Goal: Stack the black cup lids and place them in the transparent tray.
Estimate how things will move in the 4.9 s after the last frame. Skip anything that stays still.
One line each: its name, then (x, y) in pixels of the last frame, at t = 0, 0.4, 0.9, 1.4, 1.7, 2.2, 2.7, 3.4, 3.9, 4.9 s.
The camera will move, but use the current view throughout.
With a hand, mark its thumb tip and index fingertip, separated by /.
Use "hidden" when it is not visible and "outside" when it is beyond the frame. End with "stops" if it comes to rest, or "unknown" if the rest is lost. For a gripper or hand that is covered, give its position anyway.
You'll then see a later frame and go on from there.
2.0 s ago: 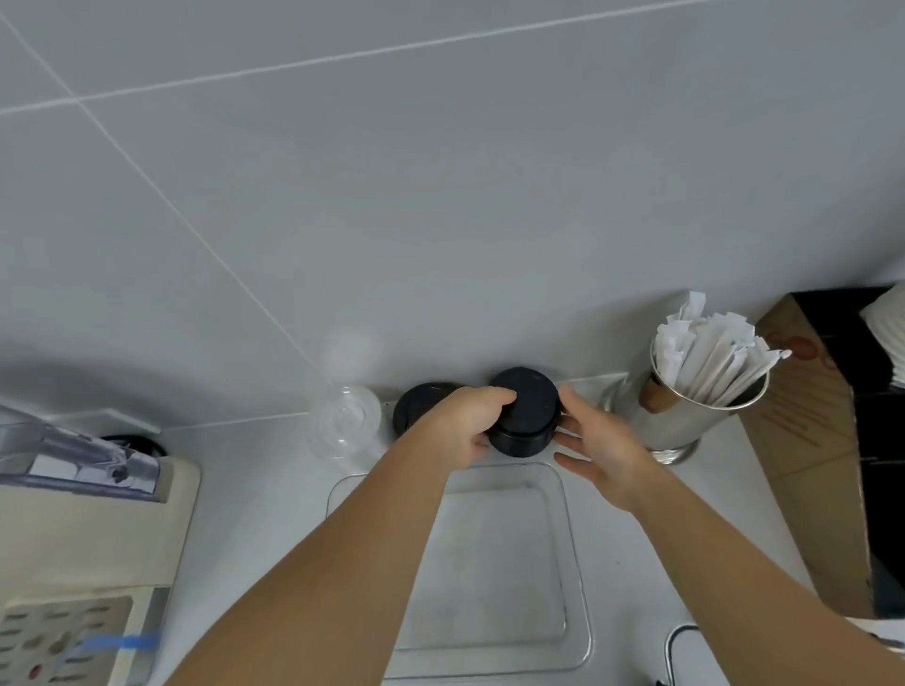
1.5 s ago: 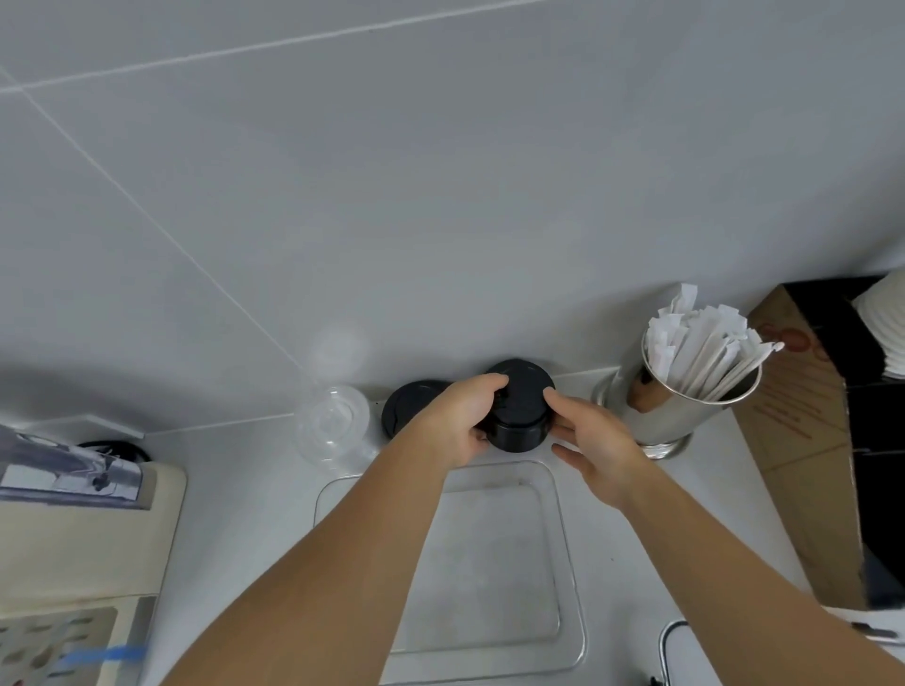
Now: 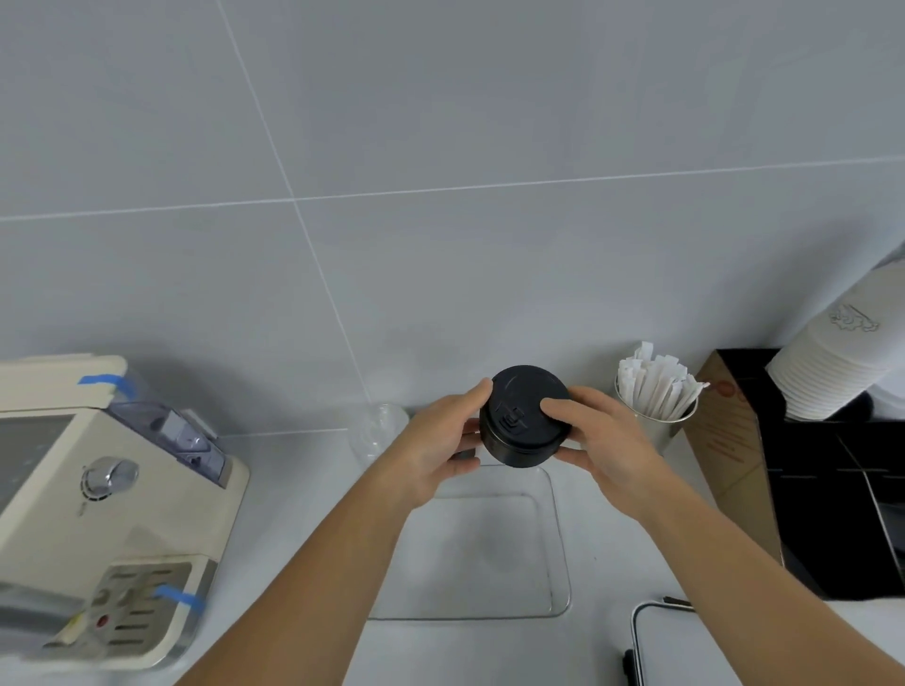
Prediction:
stack of black cup lids: (525, 414) (514, 442) (500, 463) (487, 510) (486, 518) (490, 519) (493, 517) (516, 513) stops
left hand: (491, 383)/(500, 407) (489, 422)/(496, 432) (471, 443)/(478, 450) (464, 492)/(472, 499) (467, 504)/(476, 512) (470, 506)/(479, 514) (476, 505)/(483, 517) (494, 499)/(498, 509) (494, 497)/(503, 512) (442, 466)/(445, 473)
right hand: (541, 403)/(536, 392) (529, 422)/(519, 409) (516, 448)/(514, 440) (504, 499)/(495, 487) (509, 514)/(500, 495) (507, 512)/(504, 494) (509, 515)/(504, 514) (559, 520)/(551, 498) (553, 524)/(534, 509) (545, 453)/(542, 443)

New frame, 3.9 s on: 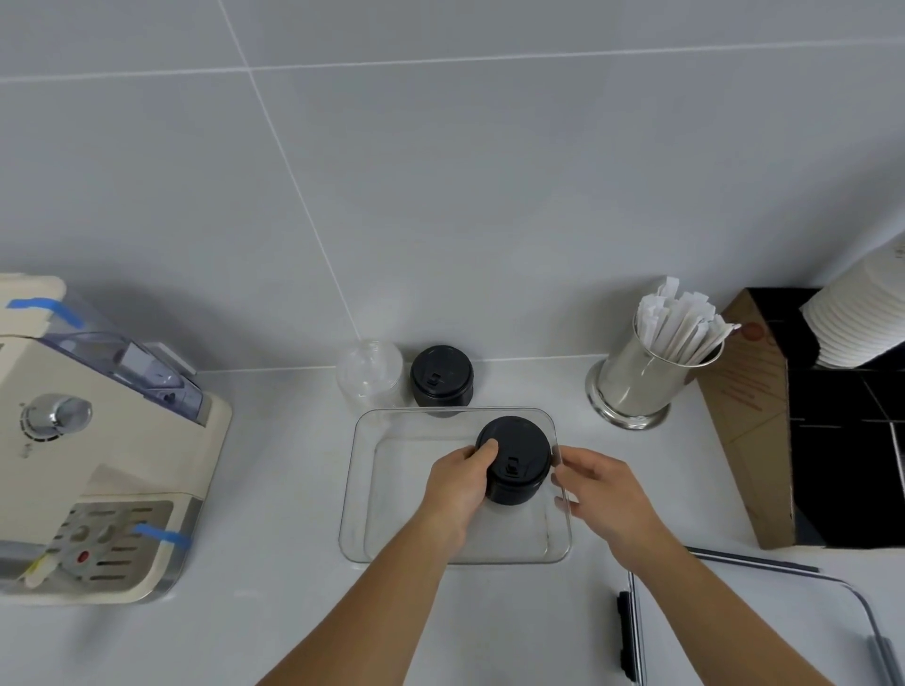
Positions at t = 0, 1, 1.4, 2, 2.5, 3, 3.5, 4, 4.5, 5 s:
stack of black cup lids: (441, 378) (441, 378) (441, 378) (443, 368) (444, 373) (450, 372) (461, 364) (478, 359) (476, 364) (502, 416)
left hand: (493, 441)/(503, 457) (439, 409)/(441, 417) (419, 360)/(397, 376) (426, 370)/(425, 388) (424, 390)/(428, 390) (426, 389)/(428, 390) (423, 378)/(438, 384) (454, 353)/(440, 355) (456, 362)/(466, 369) (478, 417)/(466, 368)
right hand: (555, 470)/(537, 456) (551, 397)/(548, 386) (498, 360)/(497, 353) (465, 362)/(474, 370) (461, 371)/(458, 369) (461, 371)/(469, 366) (471, 362)/(483, 355) (496, 357)/(500, 348) (505, 358)/(499, 340) (530, 431)/(528, 355)

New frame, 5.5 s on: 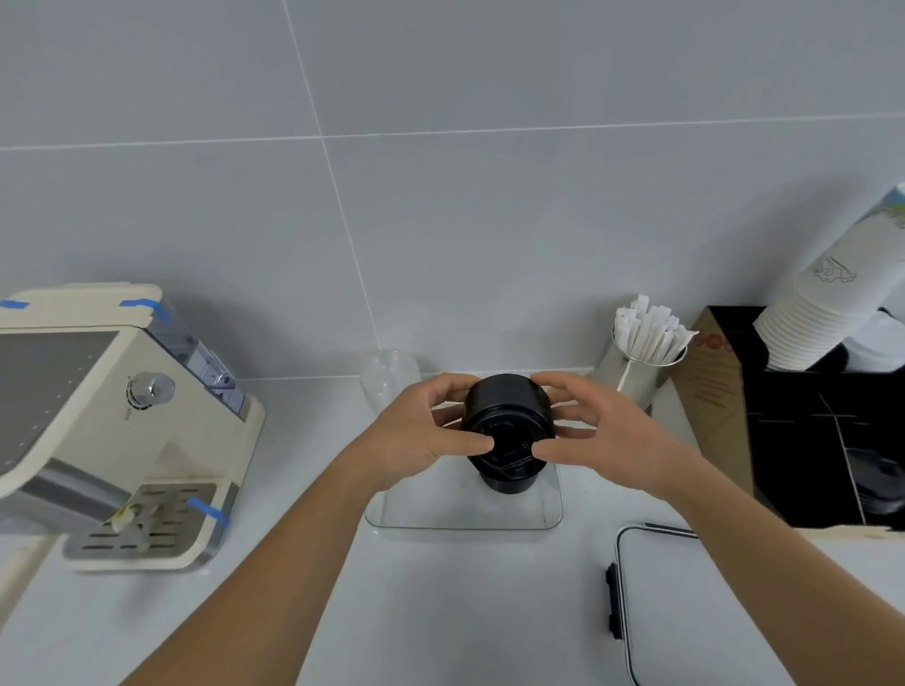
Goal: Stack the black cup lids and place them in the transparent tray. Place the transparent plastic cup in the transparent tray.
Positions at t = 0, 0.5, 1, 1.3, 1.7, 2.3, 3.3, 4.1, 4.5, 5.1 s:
stack of black cup lids: (508, 424) (508, 475) (511, 489) (512, 488) (515, 494) stops
left hand: (489, 449)/(491, 389) (500, 464)/(490, 432) (497, 460)/(486, 455) (506, 463)/(503, 470) (506, 470)/(504, 476) (499, 477)/(503, 481) (518, 488)/(513, 485) (472, 476)/(463, 464) (370, 453)/(380, 459) (298, 406)/(314, 415)
right hand: (534, 453)/(526, 385) (528, 501)/(522, 431) (527, 514)/(519, 446) (526, 509)/(517, 446) (528, 518)/(519, 454) (523, 514)/(517, 460) (533, 512)/(527, 465) (539, 505)/(535, 472) (529, 452)/(523, 445) (455, 368)/(452, 368)

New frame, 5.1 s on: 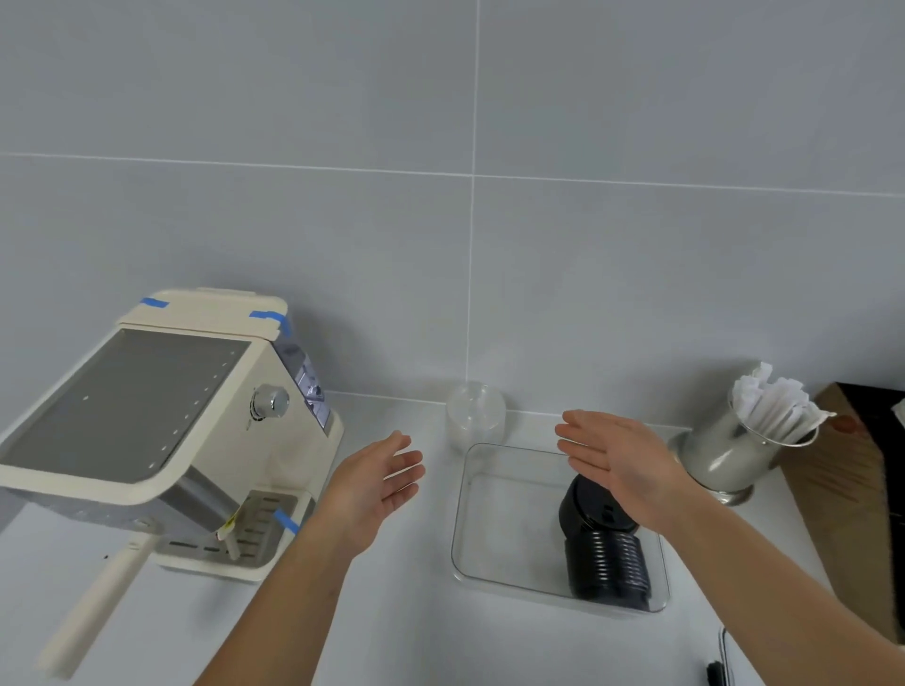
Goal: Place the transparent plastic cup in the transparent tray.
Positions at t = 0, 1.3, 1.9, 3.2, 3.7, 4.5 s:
transparent plastic cup: (475, 416) (477, 415) (475, 409) (506, 432) (518, 481) (509, 496)
left hand: (401, 436)/(412, 446) (459, 407)/(459, 420) (456, 403)/(458, 414) (481, 430)/(477, 431) (508, 499)/(508, 497) (501, 504)/(495, 500)
right hand: (571, 421)/(562, 418) (492, 405)/(499, 414) (488, 401)/(488, 410) (525, 420)/(521, 418) (538, 466)/(530, 460) (525, 477)/(514, 477)

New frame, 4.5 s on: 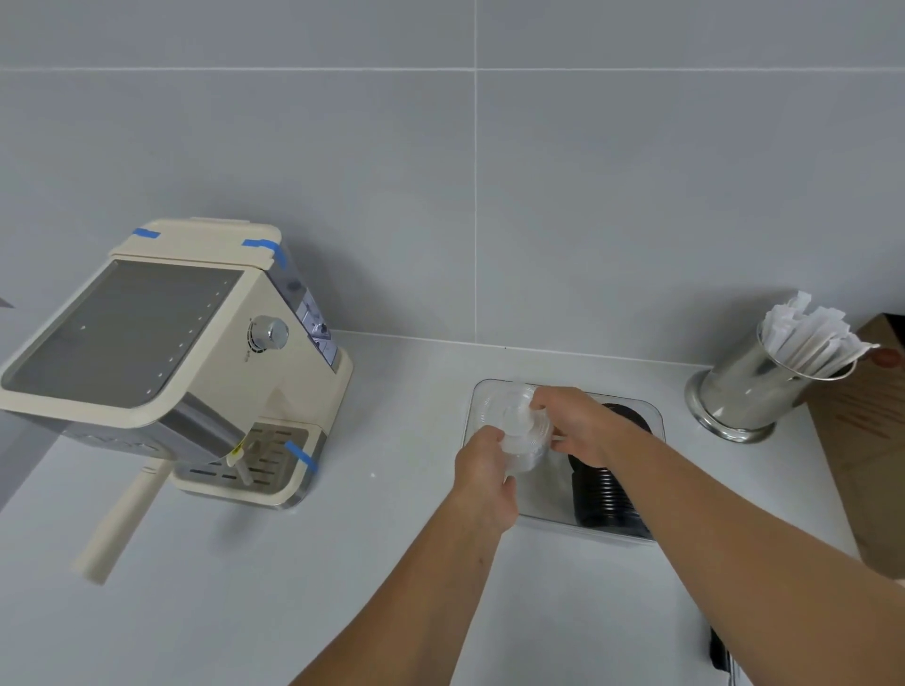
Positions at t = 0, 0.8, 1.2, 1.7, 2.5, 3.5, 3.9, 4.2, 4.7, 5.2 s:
left hand: (507, 437)/(501, 433) (504, 441)/(500, 438) (503, 433)/(498, 433) (490, 440)/(490, 445) (458, 469)/(468, 460) (458, 472)/(478, 462) (460, 472)/(479, 458) (459, 472)/(477, 463) (482, 461)/(472, 437) (601, 478)/(573, 486)
right hand: (533, 411)/(522, 412) (532, 426)/(517, 424) (537, 427)/(519, 432) (539, 421)/(535, 419) (514, 436)/(520, 426) (518, 431)/(519, 427) (518, 425)/(516, 415) (523, 419)/(522, 420) (603, 447)/(595, 441) (627, 516)/(624, 461)

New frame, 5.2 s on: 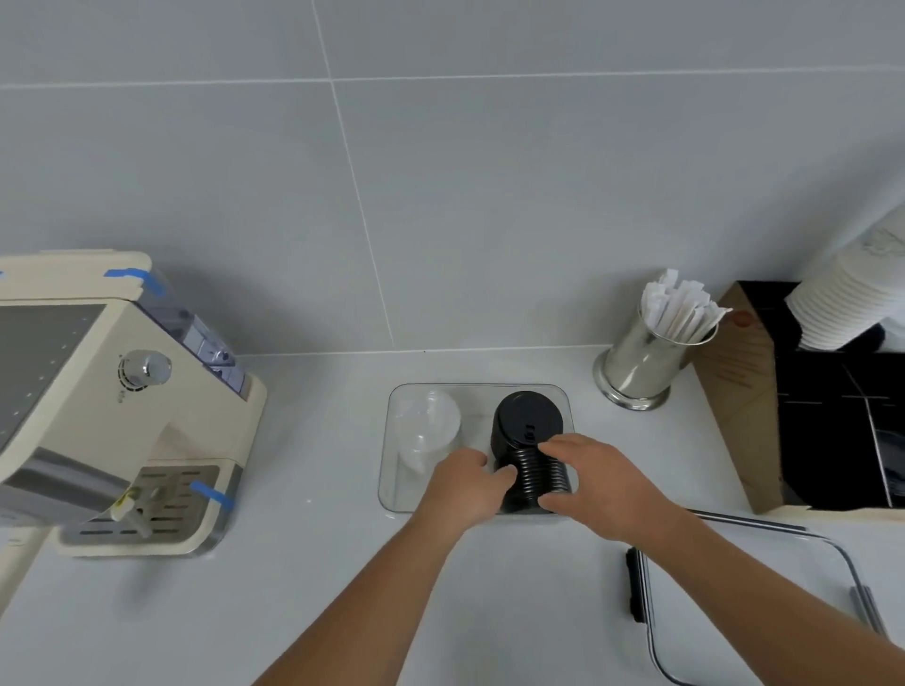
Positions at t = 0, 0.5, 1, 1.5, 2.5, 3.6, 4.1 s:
left hand: (514, 465)/(488, 477) (533, 463)/(520, 471) (556, 465)/(533, 467) (539, 461)/(526, 466) (522, 417)/(520, 434) (510, 412)/(513, 410) (512, 409)/(525, 425)
right hand: (540, 496)/(536, 444) (549, 491)/(550, 454) (548, 491)/(544, 453) (555, 498)/(553, 444) (557, 435)/(551, 403) (557, 433)/(552, 429) (562, 442)/(556, 412)

